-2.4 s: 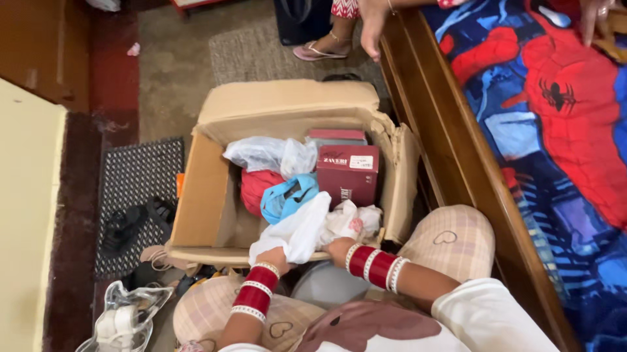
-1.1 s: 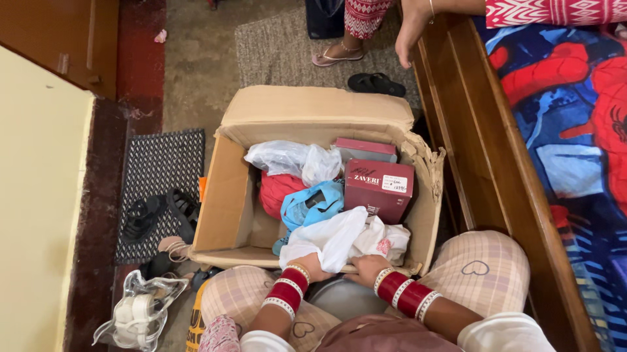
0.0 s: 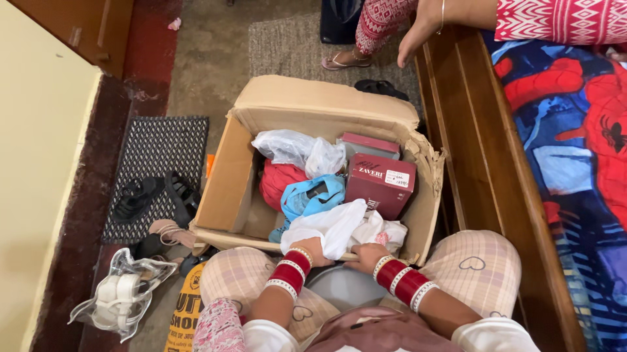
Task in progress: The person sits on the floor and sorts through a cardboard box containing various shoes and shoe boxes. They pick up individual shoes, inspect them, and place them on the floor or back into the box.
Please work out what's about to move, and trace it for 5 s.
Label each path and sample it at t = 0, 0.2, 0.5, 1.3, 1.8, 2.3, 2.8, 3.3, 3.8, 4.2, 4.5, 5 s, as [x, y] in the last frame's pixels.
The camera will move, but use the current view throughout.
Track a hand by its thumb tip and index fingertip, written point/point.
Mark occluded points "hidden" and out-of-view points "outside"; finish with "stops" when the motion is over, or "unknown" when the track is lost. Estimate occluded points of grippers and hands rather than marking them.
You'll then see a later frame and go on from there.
large open cardboard box: [318, 176] [319, 177] [317, 178] [307, 177] [305, 182] [317, 172] [319, 173] [327, 173] [337, 165] [344, 161] [341, 163] [326, 176]
white plastic bag: [326, 229] [327, 229] [326, 230] [321, 228] [320, 227] [349, 209] [352, 219] [355, 228] stops
left hand: [332, 265]/[321, 251] [332, 265]/[321, 250] [332, 266]/[320, 251] [329, 264]/[319, 251] [328, 259]/[322, 243] [355, 242]/[352, 232] [360, 253]/[354, 239] [358, 264]/[346, 252] [362, 260]/[352, 253] stops
right hand: [346, 265]/[356, 257] [347, 265]/[357, 257] [347, 266]/[357, 257] [358, 225]/[370, 200] [365, 263]/[362, 245] [398, 225]/[391, 220] [391, 251]/[391, 241] [374, 266]/[390, 253] [371, 266]/[377, 249] [371, 266]/[381, 251] [370, 266]/[382, 252] [374, 265]/[382, 246]

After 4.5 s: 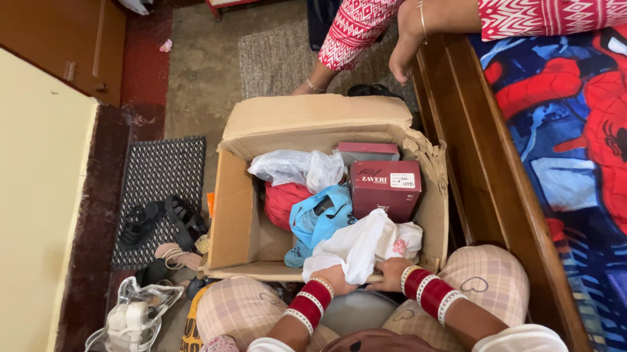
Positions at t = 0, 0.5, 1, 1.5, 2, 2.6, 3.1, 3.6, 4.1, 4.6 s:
large open cardboard box: [328, 193] [314, 208] [309, 202] stops
white plastic bag: [350, 247] [353, 250] [344, 222] [328, 230] [270, 233] [292, 228] [336, 246] [367, 215] [375, 237] [374, 215]
left hand: [359, 283]/[353, 276] [362, 288]/[352, 275] [343, 247]/[335, 242] [341, 253]/[342, 241] [326, 251]/[328, 235] [376, 281]/[369, 266] [327, 269]/[306, 238] [320, 238]/[306, 228] [344, 245]/[320, 226] [310, 230]/[310, 228]
right hand: [369, 290]/[381, 273] [374, 289]/[382, 267] [374, 268]/[375, 239] [372, 244]/[372, 239] [453, 214]/[461, 204] [373, 269]/[365, 246] [388, 233]/[378, 231] [441, 222]/[427, 216] [457, 231]/[417, 232] [459, 211]/[454, 201]

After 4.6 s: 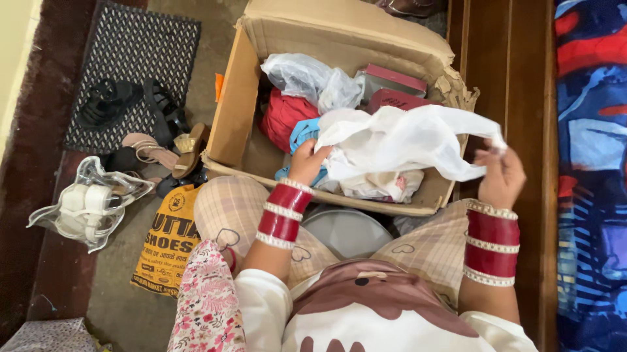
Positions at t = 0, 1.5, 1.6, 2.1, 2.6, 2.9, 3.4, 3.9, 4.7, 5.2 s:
white plastic bag: [404, 142] [319, 130] [317, 135] [322, 132] [306, 138] [321, 138] [319, 140] [319, 125] [347, 98] [364, 160]
pink flip-flop with sparkly strap: outside outside outside outside outside outside outside outside [417, 177] [399, 175]
left hand: [330, 147]/[328, 147] [318, 171]/[330, 140] [319, 171]/[330, 140] [328, 174]/[340, 143] [338, 175]/[350, 144] [345, 176]/[359, 147] [342, 177]/[355, 146] [357, 171]/[360, 141] [352, 156]/[363, 120] [433, 225]/[462, 191]
right hand: [495, 150]/[491, 141] [540, 147]/[500, 127] [529, 146]/[490, 129] [545, 144]/[508, 124] outside outside outside outside [446, 207]/[448, 182] [423, 191]/[439, 178]

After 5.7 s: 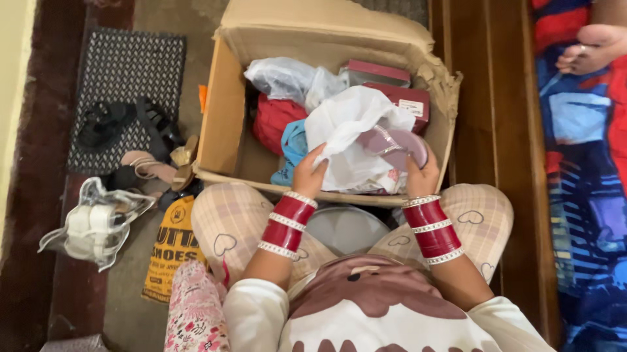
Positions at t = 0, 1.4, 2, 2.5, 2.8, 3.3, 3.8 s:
white plastic bag: [351, 135] [234, 122] [299, 128] [326, 159] [298, 155] [276, 159] [297, 170]
pink flip-flop with sparkly strap: [394, 145] [417, 178] [426, 157] [456, 158] [460, 156] [442, 160] [393, 265]
left hand: [327, 162]/[325, 145] [270, 155]/[265, 139] [365, 199]/[365, 192] [352, 217]/[349, 209] [329, 211]/[328, 173] [324, 206]/[323, 173] [372, 230]/[383, 210]
right hand: [409, 161]/[418, 143] [473, 143]/[467, 135] [486, 133]/[454, 122] [483, 176]/[421, 140] [486, 179]/[415, 151] [475, 182]/[395, 170] [380, 190]/[336, 215]

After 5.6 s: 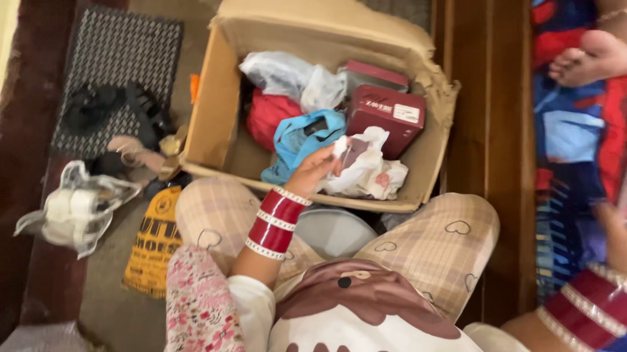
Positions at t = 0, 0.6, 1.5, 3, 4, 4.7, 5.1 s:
white plastic bag: [353, 161] [323, 166] [330, 155] [367, 169] [373, 169] [367, 169] [358, 171]
left hand: [334, 158]/[347, 144] [348, 183]/[369, 175] [305, 159]/[312, 153] [370, 190]/[366, 160] [350, 177]/[352, 178] [357, 179]/[353, 171] [351, 174]/[354, 167]

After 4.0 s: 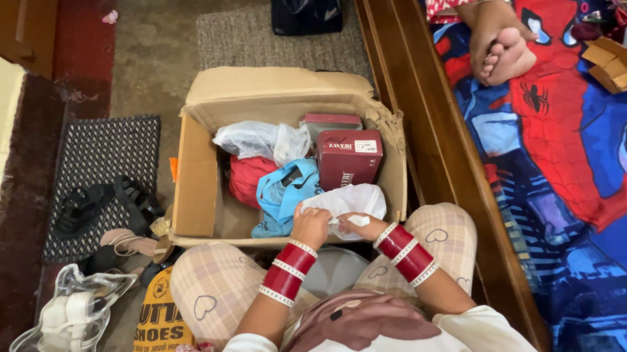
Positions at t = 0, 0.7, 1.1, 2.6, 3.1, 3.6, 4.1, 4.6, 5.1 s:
white plastic bag: [345, 207] [340, 208] [332, 212] [327, 209] [331, 208] [346, 212] [349, 209] [348, 224] [348, 219]
left hand: [326, 219]/[328, 220] [334, 220]/[329, 214] [327, 217]/[329, 210] [325, 218]/[321, 228] [330, 219]/[327, 223] [335, 215]/[331, 215] [350, 222]/[347, 217] [333, 216]/[331, 220] [349, 234]/[344, 233]
right hand: [342, 220]/[338, 227] [333, 224]/[334, 220] [338, 224]/[338, 220] [318, 242]/[318, 237] [329, 240]/[328, 237] [352, 212]/[351, 220] [353, 210]/[349, 218] [356, 219]/[356, 229] [353, 212]/[353, 226]

